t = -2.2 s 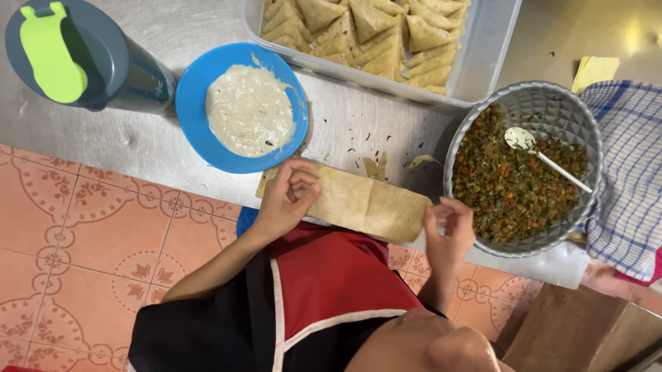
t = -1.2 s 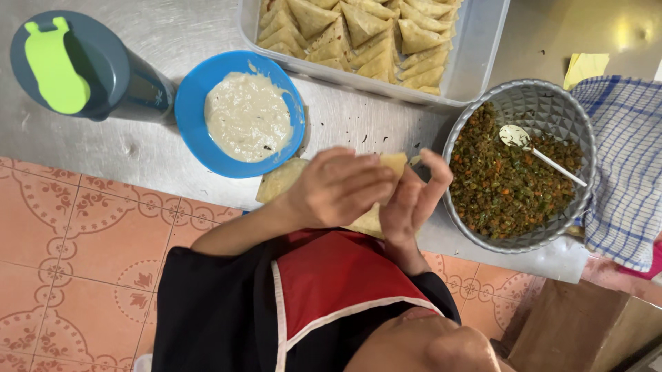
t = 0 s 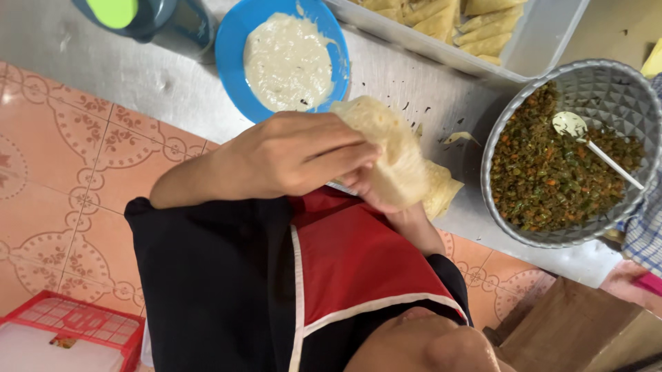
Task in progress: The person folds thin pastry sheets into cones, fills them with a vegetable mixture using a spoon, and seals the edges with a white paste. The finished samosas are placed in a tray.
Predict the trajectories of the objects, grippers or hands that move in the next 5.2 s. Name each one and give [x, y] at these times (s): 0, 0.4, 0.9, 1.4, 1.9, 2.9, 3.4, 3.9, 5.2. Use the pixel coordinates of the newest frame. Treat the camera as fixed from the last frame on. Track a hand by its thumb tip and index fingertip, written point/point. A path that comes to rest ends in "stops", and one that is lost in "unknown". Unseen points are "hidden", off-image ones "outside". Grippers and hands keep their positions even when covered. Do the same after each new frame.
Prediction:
pastry sheet folded into a samosa: [391, 153] [405, 168] [404, 178] [379, 177] [382, 170] [480, 112] [504, 99] [562, 110] [542, 122]
white plastic spoon: [593, 147] [593, 147] [593, 147] [593, 147] [593, 147] [594, 147] [588, 140] [651, 169] [614, 172]
left hand: [359, 165]/[377, 146] [344, 152]/[376, 132] [367, 194]/[391, 179] [346, 194]/[371, 157] [368, 222]/[401, 156] [476, 164]/[498, 127] [497, 148]/[531, 96] [525, 126]/[558, 89] [512, 144]/[543, 97]
right hand: [388, 137]/[358, 122] [397, 153]/[459, 144] [396, 180]/[458, 165] [399, 167]/[403, 153] [366, 193]/[389, 157] [611, 150]/[616, 136] [594, 134]/[605, 124] outside [645, 186]/[657, 195]

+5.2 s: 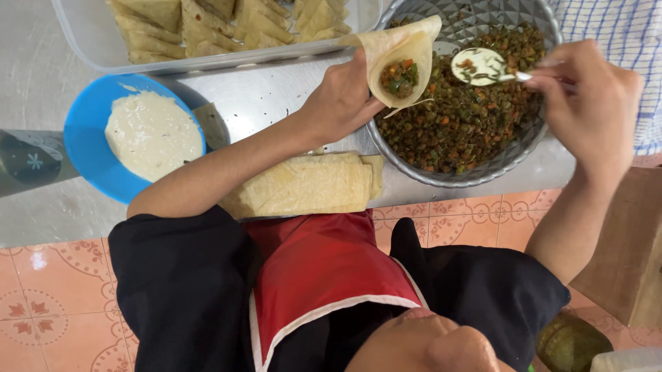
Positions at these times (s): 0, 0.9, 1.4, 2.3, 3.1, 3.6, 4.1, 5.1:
pastry sheet folded into a samosa: [399, 64] [407, 105] [381, 119] [376, 101] [305, 123] [306, 128] [278, 152] [127, 181]
white plastic spoon: [502, 72] [442, 66] stops
left hand: [392, 97]/[379, 43] [408, 145]/[393, 82] [332, 125]/[327, 108] [331, 127]/[325, 114] [323, 154]/[305, 119] [300, 143]/[305, 125] [267, 187]/[260, 180] [152, 197]/[105, 172]
right hand: [540, 70]/[554, 74] [416, 141]/[435, 100] [391, 152]/[393, 110] [379, 119]/[397, 86] [339, 146]/[363, 86] [320, 144]/[355, 92] [293, 166]/[301, 102] [179, 119]/[144, 115]

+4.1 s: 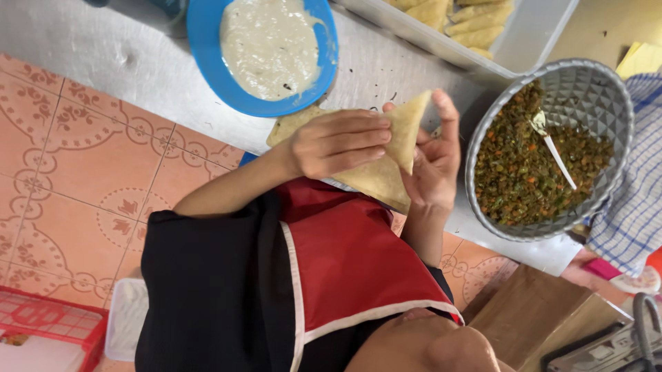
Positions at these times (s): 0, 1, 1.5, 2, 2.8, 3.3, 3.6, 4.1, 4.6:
pastry sheet folded into a samosa: [405, 128] [239, 63] [287, 73] [333, 80] [385, 155] [382, 132] [357, 100] [269, 87] [315, 103]
left hand: [376, 153]/[384, 145] [255, 94]/[231, 38] [299, 101]/[280, 34] [336, 111]/[322, 43] [368, 153]/[377, 137] [366, 102]/[372, 82] [341, 81]/[342, 58] [285, 92]/[267, 54] [330, 116]/[326, 65]
right hand: [411, 149]/[439, 97] [329, 37]/[306, 10] [383, 28]/[318, 38] [370, 133]/[352, 93] [414, 128]/[435, 101] [416, 127]/[451, 120] [389, 111]/[422, 100] [323, 73]/[309, 56] [359, 85]/[311, 94]

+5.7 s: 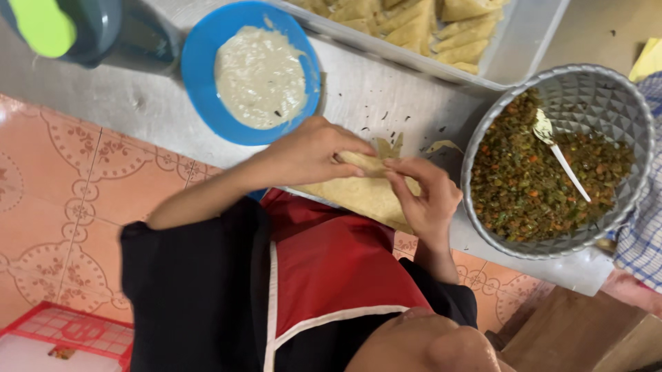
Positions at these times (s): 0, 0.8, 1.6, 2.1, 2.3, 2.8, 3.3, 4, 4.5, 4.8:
pastry sheet folded into a samosa: [367, 163] [466, 29] [436, 13] stops
pastry sheet folded into a samosa: hidden [348, 183] [369, 195] [345, 161] [357, 158] [352, 174] [532, 289] [381, 183] [411, 136] [386, 178]
left hand: [360, 172]/[374, 152] [441, 33]/[445, 7] [324, 175]/[333, 157] [333, 171]/[341, 146] [348, 178]/[353, 152] [310, 134]/[312, 125] [270, 142]/[290, 121] [383, 179]/[387, 136] [383, 150]/[383, 137] [377, 151]/[385, 143]
right hand: [392, 174]/[409, 163] [371, 180]/[375, 164] [405, 199]/[417, 181] [351, 158]/[376, 134] [360, 167]/[383, 137] [407, 188]/[429, 173] outside [403, 151]/[441, 125] [426, 125]/[485, 97] [389, 189]/[440, 206]

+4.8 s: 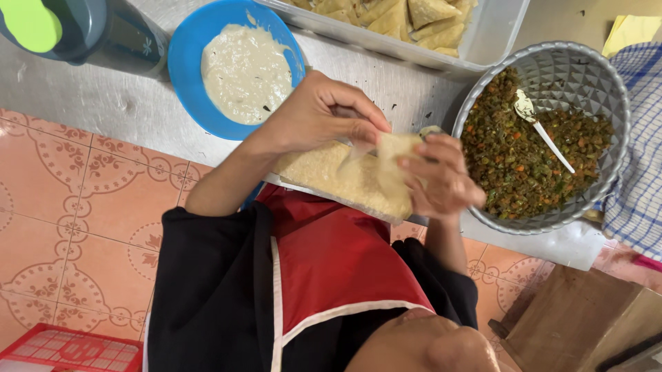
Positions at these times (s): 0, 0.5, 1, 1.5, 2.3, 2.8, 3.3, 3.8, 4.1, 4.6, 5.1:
pastry sheet folded into a samosa: [393, 160] [418, 164] [431, 168] [388, 194] [427, 106] [478, 100] [549, 123] [542, 136] [542, 153] [537, 156] [528, 134]
white plastic spoon: [541, 129] [541, 129] [541, 129] [541, 129] [576, 113] [561, 138] [615, 143] [609, 174] [557, 132] stops
left hand: [383, 134]/[390, 126] [387, 173]/[404, 165] [380, 165]/[426, 151] [358, 203]/[399, 170] [423, 156]/[434, 126] [463, 142]/[481, 105] [526, 159]/[549, 108] [514, 171]/[543, 126] [517, 187]/[547, 145] [547, 161]/[555, 151] [503, 140]/[492, 129]
right hand: [397, 173]/[449, 182] [407, 160]/[472, 119] [427, 137]/[485, 135] [403, 181]/[392, 162] [599, 120]/[596, 91] [588, 140]/[603, 136] [656, 170]/[653, 173] [620, 191]/[639, 191] [526, 189]/[550, 157] [517, 179]/[520, 154] [517, 157]/[541, 139]

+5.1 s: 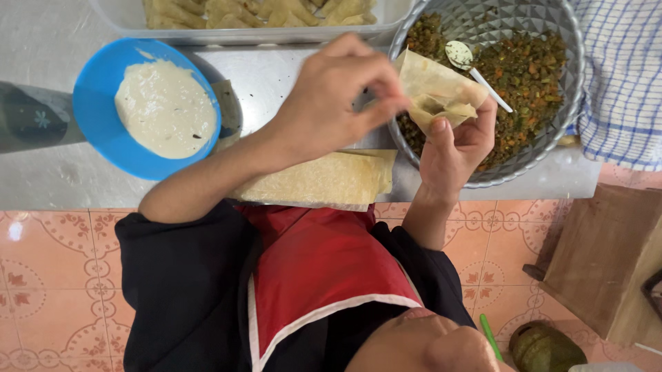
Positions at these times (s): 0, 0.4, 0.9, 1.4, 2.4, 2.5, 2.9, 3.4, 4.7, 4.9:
pastry sheet folded into a samosa: [440, 93] [404, 98] [360, 92] [364, 102] [306, 101] [304, 110] [178, 144] [178, 130] [171, 125] [197, 119]
left hand: [407, 110]/[395, 100] [395, 106]/[411, 87] [359, 132]/[359, 93] [347, 129]/[348, 110] [274, 131]/[260, 106] [269, 153]/[237, 104] [201, 156]/[160, 126] [202, 153]/[155, 102] [196, 144]/[163, 106] [219, 143]/[183, 94]
right hand: [441, 118]/[465, 91] [420, 109]/[438, 77] [383, 121]/[431, 62] [375, 125]/[424, 79] [319, 119]/[362, 78] [311, 125]/[336, 76] [228, 102]/[210, 73] [182, 61]/[207, 95] [207, 82]/[232, 77] [204, 80]/[195, 99]

